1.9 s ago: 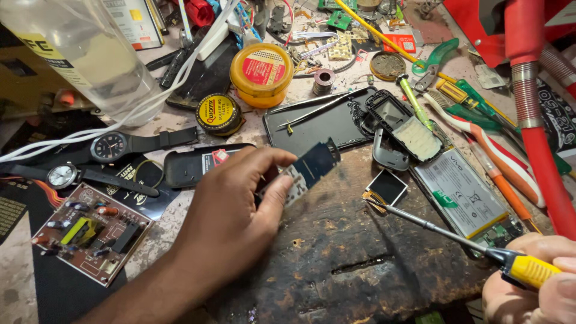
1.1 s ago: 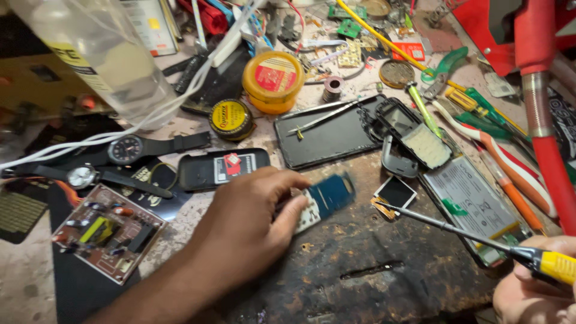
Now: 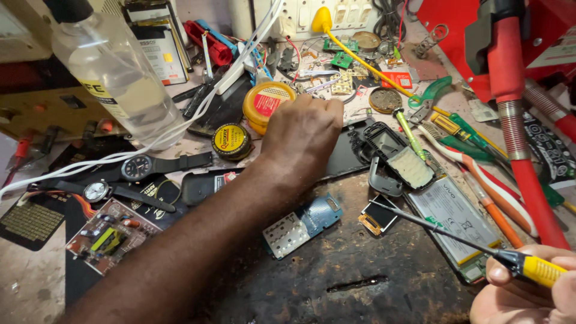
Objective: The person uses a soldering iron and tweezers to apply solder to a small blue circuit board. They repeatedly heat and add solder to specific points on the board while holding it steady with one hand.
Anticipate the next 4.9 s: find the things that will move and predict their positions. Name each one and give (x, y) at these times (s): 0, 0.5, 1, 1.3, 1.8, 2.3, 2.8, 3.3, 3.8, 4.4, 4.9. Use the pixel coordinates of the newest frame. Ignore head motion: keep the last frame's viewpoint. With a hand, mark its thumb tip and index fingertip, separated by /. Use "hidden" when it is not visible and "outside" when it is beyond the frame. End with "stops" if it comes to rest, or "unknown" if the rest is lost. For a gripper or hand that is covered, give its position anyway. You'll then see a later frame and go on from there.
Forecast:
yellow-handled soldering iron: (508, 259) (510, 258) (513, 254) (514, 251) (513, 246) (515, 246) (516, 245) stops
black metal tweezers: hidden (231, 79) (219, 119) (220, 72) (206, 71) (216, 109) (222, 115) (223, 115) (206, 108) (222, 117) (211, 108)
yellow-labelled soldering paste tin lid: (230, 140) (236, 138) (215, 126) (211, 121) stops
left hand: (323, 129)/(327, 113) (237, 104)/(217, 109) (239, 123)/(204, 115) (201, 78)/(218, 86) (228, 100)/(234, 85) (230, 124)/(234, 107) (233, 128)/(239, 114) (233, 128)/(238, 114) (223, 122)/(226, 109) (231, 128)/(237, 113) (224, 121)/(229, 108)
right hand: (538, 258)/(519, 267) (512, 275)/(555, 301) unknown

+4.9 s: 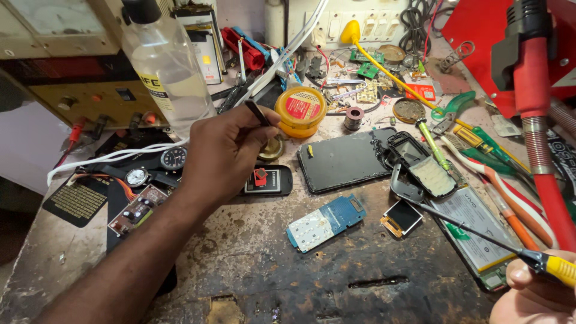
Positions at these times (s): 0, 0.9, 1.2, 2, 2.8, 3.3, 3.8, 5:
small blue circuit board with white keypad: (326, 223) (326, 223) (326, 223) (326, 223) (326, 223) (326, 223) (326, 223) (333, 204)
yellow-handled soldering iron: (532, 260) (498, 198) (481, 210) (447, 167) (446, 172) (464, 171) (470, 168) (485, 258)
black metal tweezers: (263, 120) (310, 160) (314, 161) (309, 156) (306, 155) (312, 163) (259, 96) (295, 152)
left hand: (269, 131)/(273, 119) (316, 177)/(320, 166) (323, 176)/(326, 163) (316, 173)/(318, 160) (312, 168)/(314, 156) (318, 180)/(321, 165) (262, 111)/(261, 89) (328, 225)/(303, 202)
right hand: (540, 281)/(522, 288) (543, 183)/(525, 197) (534, 207)/(527, 216) (498, 139)/(499, 153) (495, 146)/(495, 158) (512, 150)/(512, 163) (517, 152)/(511, 162) (528, 249)/(497, 238)

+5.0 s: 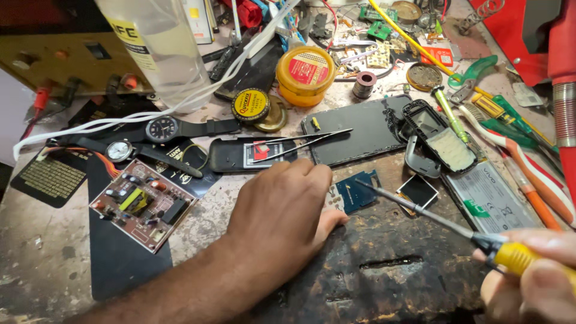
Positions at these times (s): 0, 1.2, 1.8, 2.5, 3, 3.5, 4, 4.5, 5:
yellow-handled soldering iron: (487, 246) (467, 260) (465, 263) (471, 262) (470, 261) (467, 269) (475, 261) (471, 264) (468, 266)
left hand: (342, 219)/(317, 196) (336, 203)/(333, 187) (336, 204)/(331, 184) (339, 205)/(331, 189) (340, 205)/(332, 190) stops
right hand: (531, 239)/(500, 226) (502, 253)/(482, 247) (511, 290)/(500, 265) (517, 285)/(509, 254) (509, 301)/(501, 272) (509, 292)/(496, 266) (513, 287)/(505, 266) (527, 290)/(519, 273) (508, 280)/(490, 258)

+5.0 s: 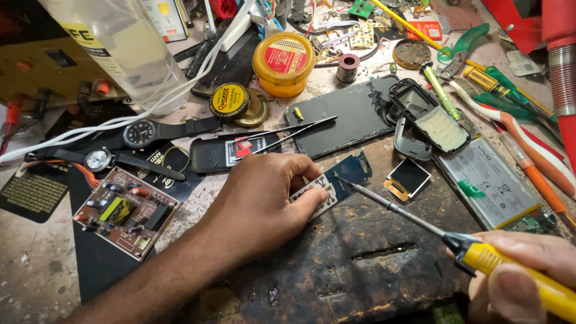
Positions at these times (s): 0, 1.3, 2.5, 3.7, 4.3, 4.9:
right hand: (499, 257)/(482, 236) (517, 275)/(507, 251) (516, 257)/(513, 235) (516, 261)/(509, 234) (523, 268)/(516, 248) (520, 271)/(513, 247)

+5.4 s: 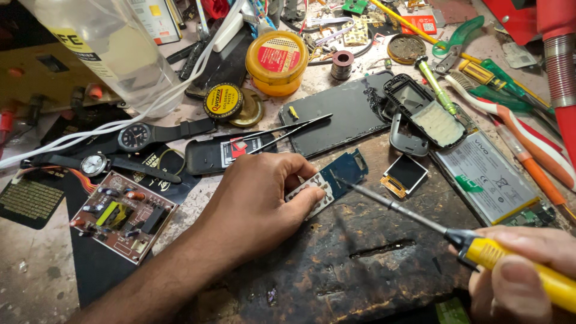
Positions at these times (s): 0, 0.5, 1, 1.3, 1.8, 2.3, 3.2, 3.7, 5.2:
right hand: (514, 264)/(507, 238) (522, 278)/(514, 250) (516, 285)/(506, 251) (474, 222)/(435, 225) (527, 255)/(511, 242) (501, 222)/(483, 224) (527, 266)/(516, 246) (530, 260)/(520, 251) (514, 225)/(499, 227)

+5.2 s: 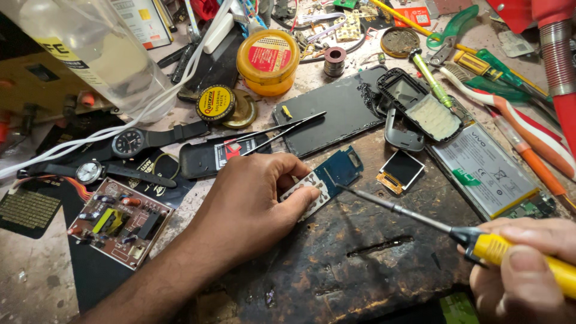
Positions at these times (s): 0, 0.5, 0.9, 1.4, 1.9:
right hand: (510, 220)/(496, 222) (534, 255)/(520, 246) (531, 264)/(519, 246) (532, 258)/(519, 246) (531, 256)/(517, 248)

